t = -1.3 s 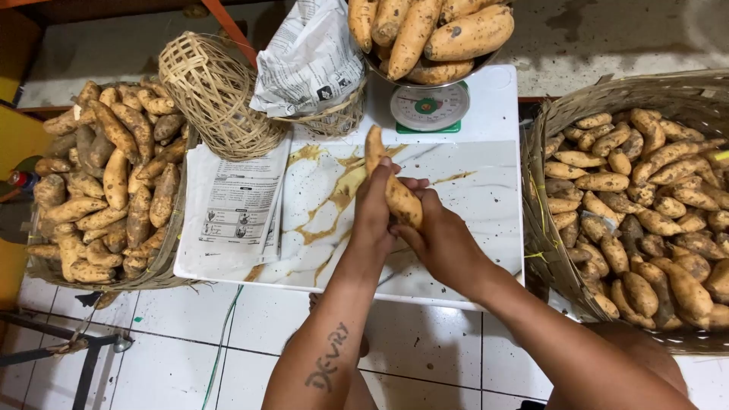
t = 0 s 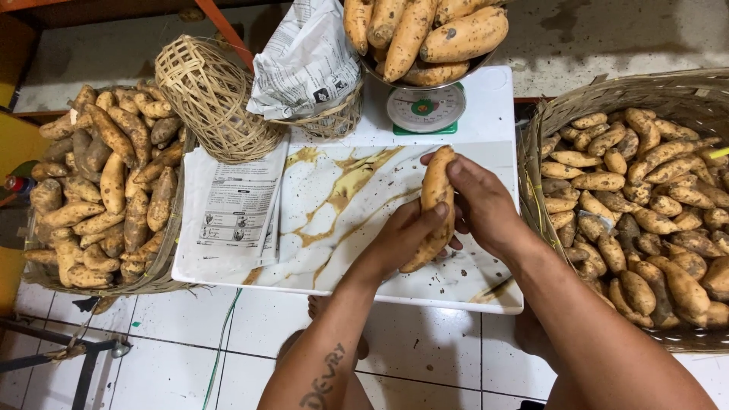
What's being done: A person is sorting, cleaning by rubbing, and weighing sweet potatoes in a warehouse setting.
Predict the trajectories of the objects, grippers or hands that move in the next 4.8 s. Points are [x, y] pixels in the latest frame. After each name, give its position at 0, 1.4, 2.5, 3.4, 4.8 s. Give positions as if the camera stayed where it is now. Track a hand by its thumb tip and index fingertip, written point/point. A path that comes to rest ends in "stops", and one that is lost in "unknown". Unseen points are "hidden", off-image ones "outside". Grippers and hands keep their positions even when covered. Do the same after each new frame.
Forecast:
long curved sweet potato: [435, 210] [441, 202] [440, 207] [433, 215] [451, 204]
left hand: [447, 204]/[457, 213] [457, 205]/[436, 214] [409, 188]/[445, 222] [407, 177]/[435, 171] [467, 202]/[458, 210]
right hand: [451, 162]/[426, 157] [467, 166]/[438, 164] [428, 193]/[439, 147] [443, 159]/[424, 169] [468, 153]/[446, 157]

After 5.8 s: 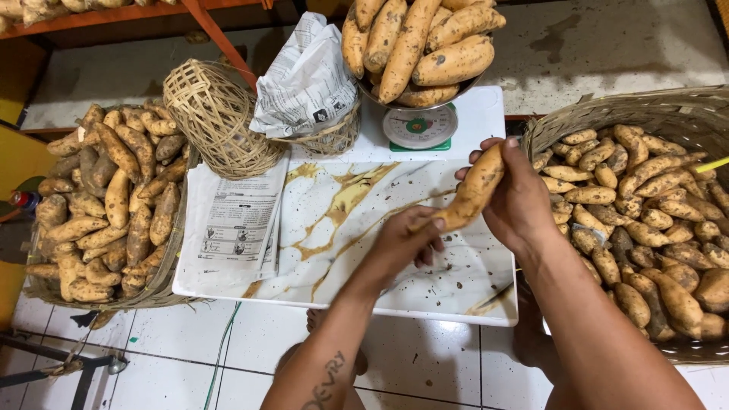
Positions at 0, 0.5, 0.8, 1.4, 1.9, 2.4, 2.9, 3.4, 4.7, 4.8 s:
long curved sweet potato: [474, 190] [417, 184] [410, 141] [404, 30] [400, 28] [418, 32] [425, 31] [424, 33] [417, 33] [402, 43]
left hand: [443, 224]/[441, 216] [375, 175]/[378, 173] [369, 116]/[355, 114] [363, 5]/[354, 3] outside/[350, 9] [368, 9]/[355, 14] [380, 12]/[360, 15] [377, 25]/[357, 23] [357, 65]/[339, 37] [367, 93]/[349, 57]
right hand: [510, 144]/[483, 146] [456, 208]/[458, 165] [446, 170]/[438, 124] [437, 57]/[434, 10] [441, 26]/outside [452, 50]/[450, 1] [462, 41]/[460, 6] [455, 53]/[454, 8] [447, 47]/[456, 12] [440, 66]/[440, 43]

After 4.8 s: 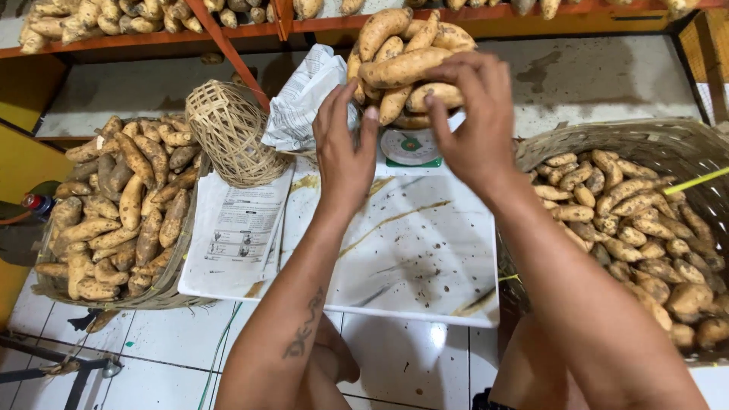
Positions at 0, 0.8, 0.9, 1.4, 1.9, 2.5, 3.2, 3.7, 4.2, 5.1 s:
tapered orange sweet potato: hidden hidden hidden hidden hidden [563, 231] [608, 230] [548, 213] [481, 220] [455, 221]
small white plastic scrap: hidden hidden [514, 198] [514, 198] [514, 198] [584, 204] [559, 263] [559, 263] [519, 235] [504, 219]
left hand: [370, 112]/[355, 82] [498, 234]/[494, 209] [520, 233]/[524, 211] [536, 203]/[540, 188] [530, 240]/[528, 242] [550, 207]/[553, 194] [576, 211]/[572, 202] [561, 182]/[538, 184] [478, 193]/[485, 206] [448, 193]/[458, 203]
right hand: [432, 92]/[432, 74] [495, 236]/[489, 221] [521, 235]/[511, 219] [562, 233]/[567, 222] [521, 257]/[526, 242] [559, 233]/[556, 224] [637, 227]/[613, 232] [567, 206]/[548, 201] [525, 249]/[529, 253] [510, 199]/[509, 204]

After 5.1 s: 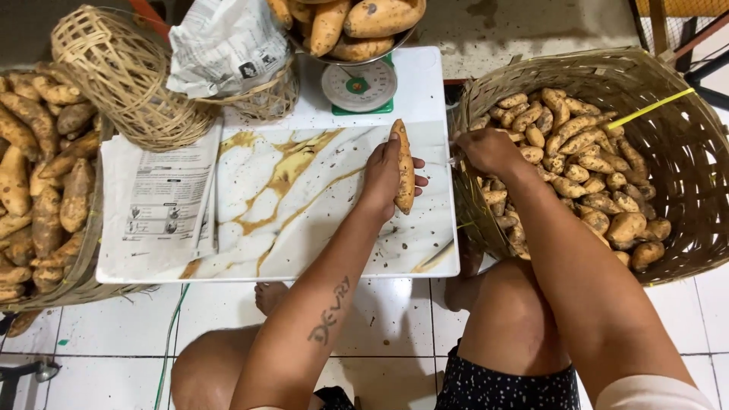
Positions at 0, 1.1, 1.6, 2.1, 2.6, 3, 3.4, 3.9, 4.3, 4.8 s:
tapered orange sweet potato: [403, 166] [404, 169] [371, 189] [359, 178] [364, 171] [373, 166] [371, 162] [363, 161] [379, 169] [391, 172]
left hand: [394, 135]/[406, 147] [397, 140]/[407, 150] [358, 153]/[362, 155] [340, 164]/[366, 192] [351, 164]/[370, 180] [375, 161]/[384, 183] [342, 160]/[377, 176] [329, 161]/[360, 159] [352, 157]/[377, 145] [372, 150]/[395, 141]
right hand: [459, 139]/[458, 145] [440, 129]/[436, 134] [359, 143]/[345, 139] [349, 158]/[349, 132] [377, 127]/[347, 122] [389, 106]/[364, 140] [358, 138]/[352, 134] [340, 164]/[357, 124] [405, 109]/[369, 150] [415, 104]/[382, 150]

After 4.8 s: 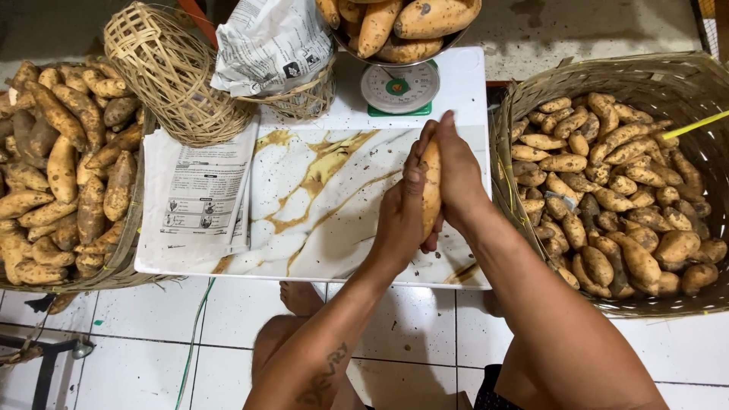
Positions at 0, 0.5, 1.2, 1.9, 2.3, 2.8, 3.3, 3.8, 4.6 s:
tapered orange sweet potato: [429, 182] [402, 151] [420, 159] [439, 170] [440, 166] [442, 182] [448, 168] [437, 167] [426, 191]
left hand: [413, 160]/[433, 149] [382, 154]/[404, 152] [446, 197]/[419, 158] [458, 207]/[442, 163] [426, 159]/[442, 203] [434, 168]/[450, 194] [444, 172]/[448, 199] [422, 172]/[435, 185] [414, 171]/[429, 181]
right hand: [461, 113]/[421, 159] [387, 166]/[400, 120] [412, 159]/[412, 108] [443, 132]/[430, 133] [433, 136]/[432, 110] [460, 118]/[434, 120] [473, 107]/[437, 151] [434, 125]/[421, 133] [435, 120]/[413, 140]

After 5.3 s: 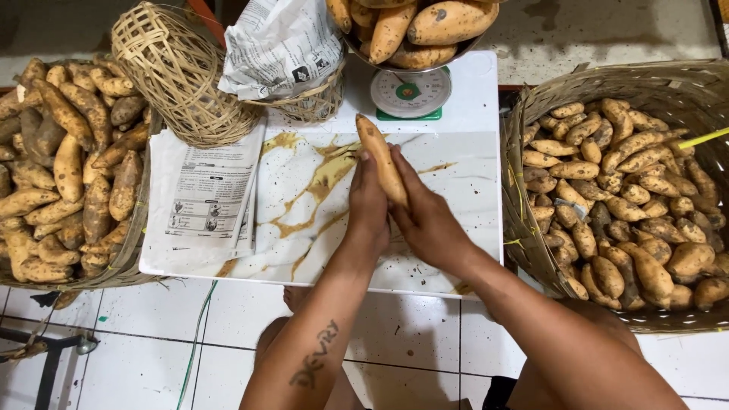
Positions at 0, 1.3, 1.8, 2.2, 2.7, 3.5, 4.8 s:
tapered orange sweet potato: [383, 162] [382, 170] [392, 160] [388, 166] [390, 172] [402, 179] [404, 175]
left hand: [364, 151]/[375, 148] [373, 149]/[379, 141] [379, 156]/[380, 115] [379, 152]/[382, 133] [371, 172]/[341, 108] [378, 159]/[389, 150] [391, 156]/[392, 127]
right hand: [394, 210]/[394, 148] [388, 204]/[388, 173] [423, 173]/[397, 162] [411, 173]/[387, 165] [415, 180]/[397, 169] [426, 174]/[404, 171] [422, 171]/[405, 175]

